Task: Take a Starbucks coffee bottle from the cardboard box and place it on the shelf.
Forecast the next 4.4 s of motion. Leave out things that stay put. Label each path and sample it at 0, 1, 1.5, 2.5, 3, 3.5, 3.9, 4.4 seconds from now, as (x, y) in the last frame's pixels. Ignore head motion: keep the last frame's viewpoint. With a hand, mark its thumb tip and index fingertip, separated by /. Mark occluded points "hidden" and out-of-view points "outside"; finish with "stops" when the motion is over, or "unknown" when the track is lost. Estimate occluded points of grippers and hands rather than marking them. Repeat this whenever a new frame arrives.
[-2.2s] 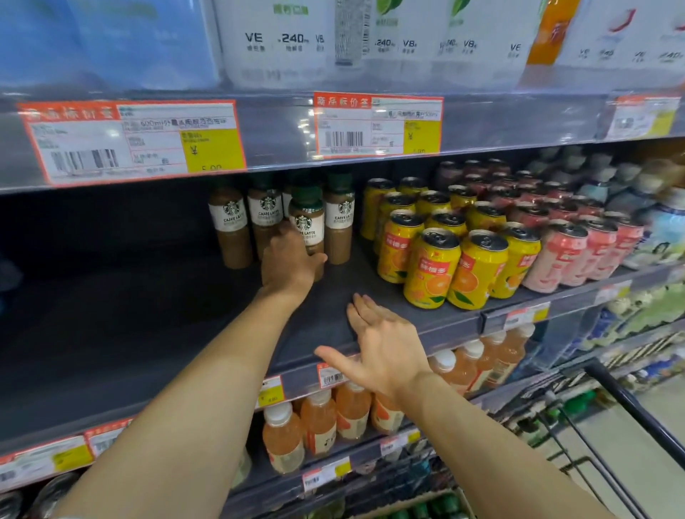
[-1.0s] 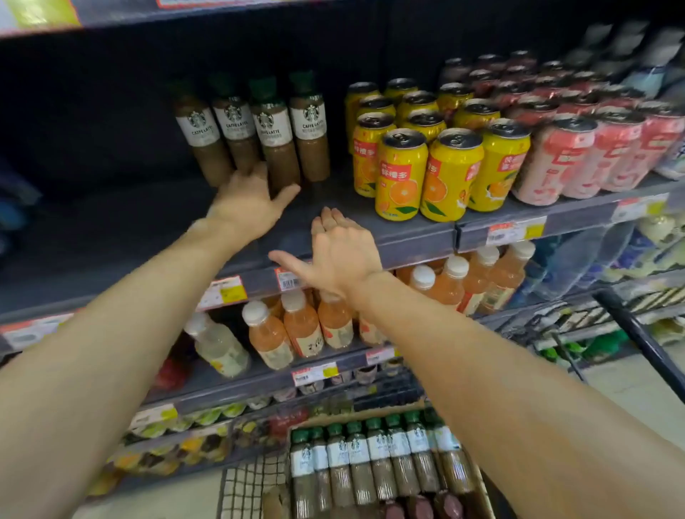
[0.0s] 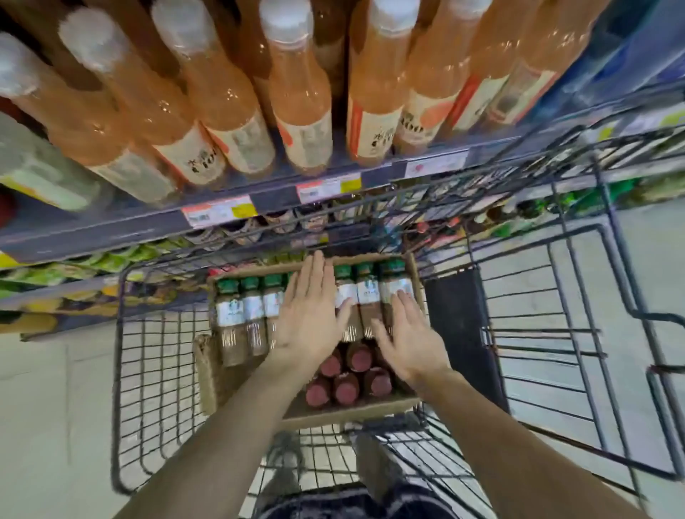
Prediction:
Starbucks latte bottle with green cap: (231, 321) (231, 321) (234, 308) (244, 317) (252, 300) (145, 295) outside hidden
Starbucks latte bottle with green cap: (398, 291) (381, 293) (375, 291) (340, 297) (297, 299) (178, 310) hidden hidden
left hand: (350, 294)/(324, 258) (280, 323)/(258, 296) (244, 333)/(223, 301) (253, 334)/(229, 313) (271, 308)/(243, 284) (184, 305)/(137, 254) outside unknown
right hand: (375, 316)/(394, 289) (387, 308)/(406, 299) (373, 302)/(397, 297) (345, 313)/(367, 299) (303, 305)/(326, 287) (220, 299)/(259, 260) outside unknown

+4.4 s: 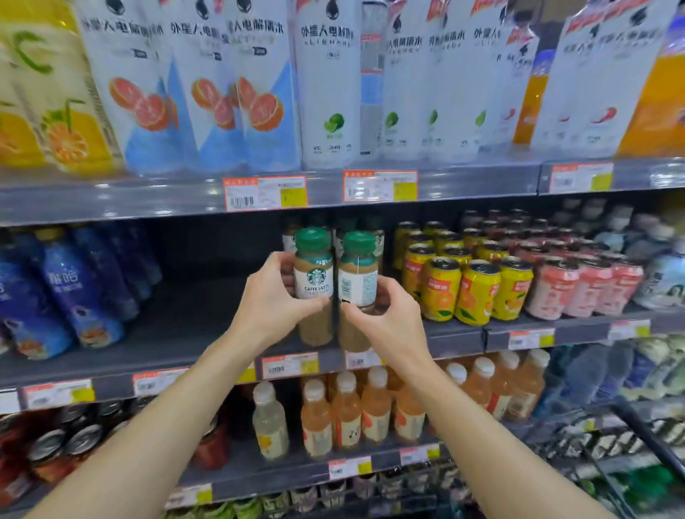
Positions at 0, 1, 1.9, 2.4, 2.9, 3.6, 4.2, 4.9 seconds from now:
Starbucks latte bottle with green cap: (314, 286) (281, 294) stops
Starbucks latte bottle with green cap: (358, 289) (314, 290) (318, 294) (316, 294) (318, 293) (319, 271) (322, 255) (323, 249)
left hand: (329, 301)/(304, 261) (293, 304)/(272, 273) (294, 306)/(274, 277) (295, 306)/(274, 280) (298, 304)/(277, 278) (301, 295)/(278, 285) stops
right hand: (345, 305)/(362, 276) (309, 308)/(319, 280) (311, 320)/(317, 286) (300, 329)/(333, 303) (306, 330)/(332, 300) (313, 303)/(335, 295) (324, 283)/(338, 275) (312, 280)/(338, 273)

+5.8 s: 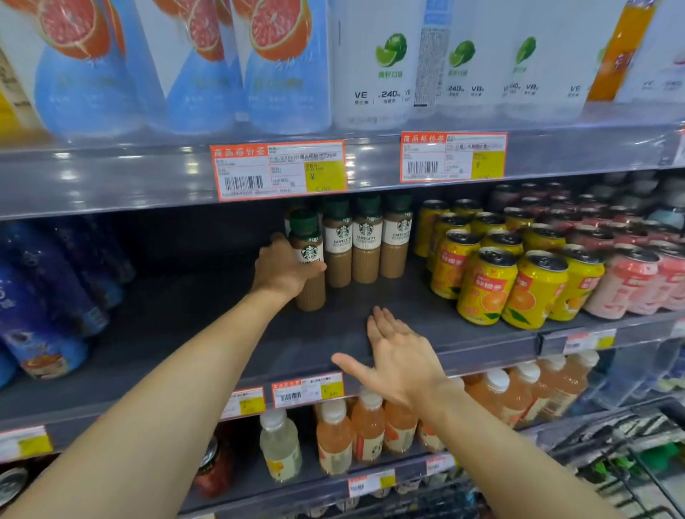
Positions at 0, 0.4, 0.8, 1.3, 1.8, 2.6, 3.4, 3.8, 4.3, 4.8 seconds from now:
Starbucks latte bottle with green cap: (308, 259) (308, 249) (304, 247) (299, 240) stops
left hand: (327, 265)/(293, 245) (324, 252)/(302, 234) (319, 249)/(298, 234) (346, 307)/(311, 264) (365, 392)/(326, 343) outside outside outside outside outside
right hand: (339, 354)/(370, 308) (340, 353)/(370, 306) (339, 354)/(370, 306) (338, 353)/(373, 311) (364, 411)/(365, 366) outside outside outside outside outside

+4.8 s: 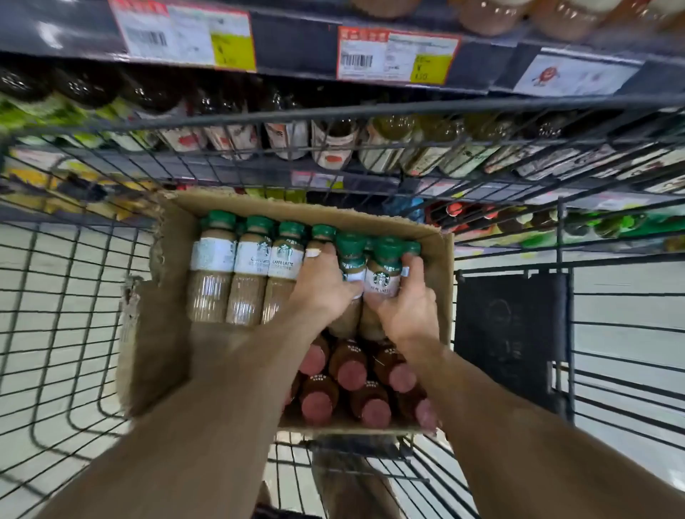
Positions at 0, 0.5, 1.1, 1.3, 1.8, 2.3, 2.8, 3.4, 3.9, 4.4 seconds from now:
Starbucks latte bottle with green cap: (348, 282) (306, 184) hidden hidden hidden hidden hidden hidden hidden hidden
Starbucks latte bottle with green cap: (382, 285) (397, 156) hidden hidden hidden hidden hidden hidden hidden hidden
left hand: (362, 281)/(340, 257) (343, 182)/(277, 91) unknown
right hand: (364, 291)/(400, 256) (352, 181)/(441, 81) unknown

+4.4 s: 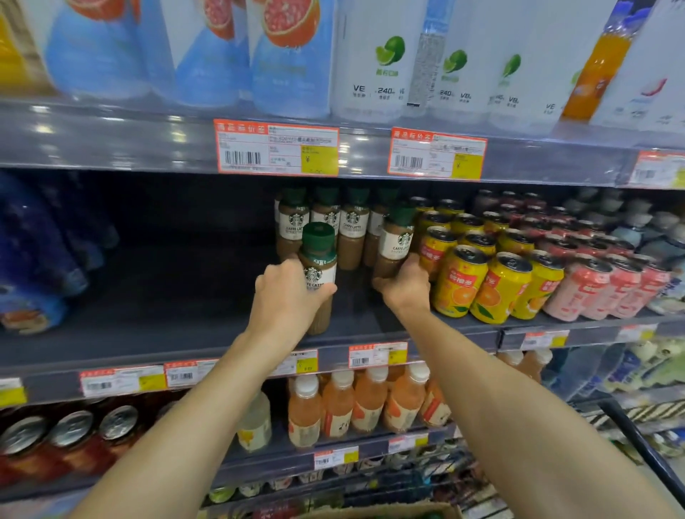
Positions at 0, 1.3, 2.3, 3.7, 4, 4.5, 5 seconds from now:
Starbucks latte bottle with green cap: (317, 277) (355, 257) (359, 240) hidden hidden hidden hidden
left hand: (335, 280)/(305, 272) (374, 263)/(340, 260) (379, 243)/(348, 239) outside/(390, 504) outside outside outside
right hand: (375, 279)/(400, 263) (358, 332)/(388, 322) (359, 330)/(388, 307) outside outside outside outside

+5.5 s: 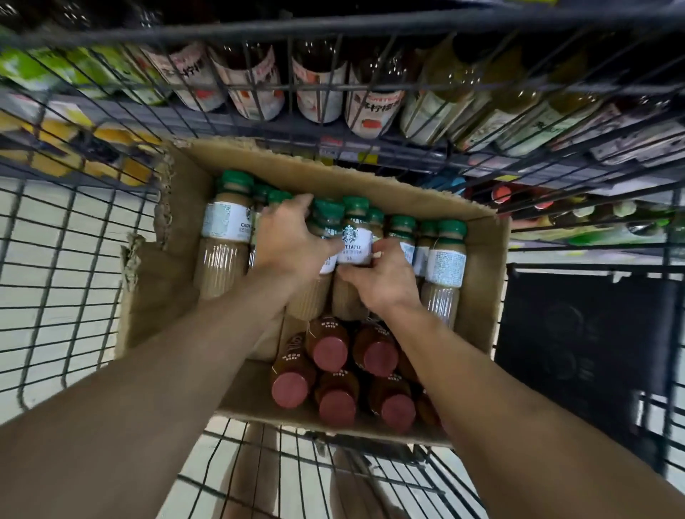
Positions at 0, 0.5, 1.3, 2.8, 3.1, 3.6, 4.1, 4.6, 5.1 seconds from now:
Starbucks latte bottle with green cap: (319, 257) (263, 250) hidden hidden hidden hidden hidden hidden hidden
left hand: (352, 244)/(327, 219) (342, 235)/(297, 153) unknown
right hand: (341, 266)/(366, 249) (335, 263)/(358, 231) unknown

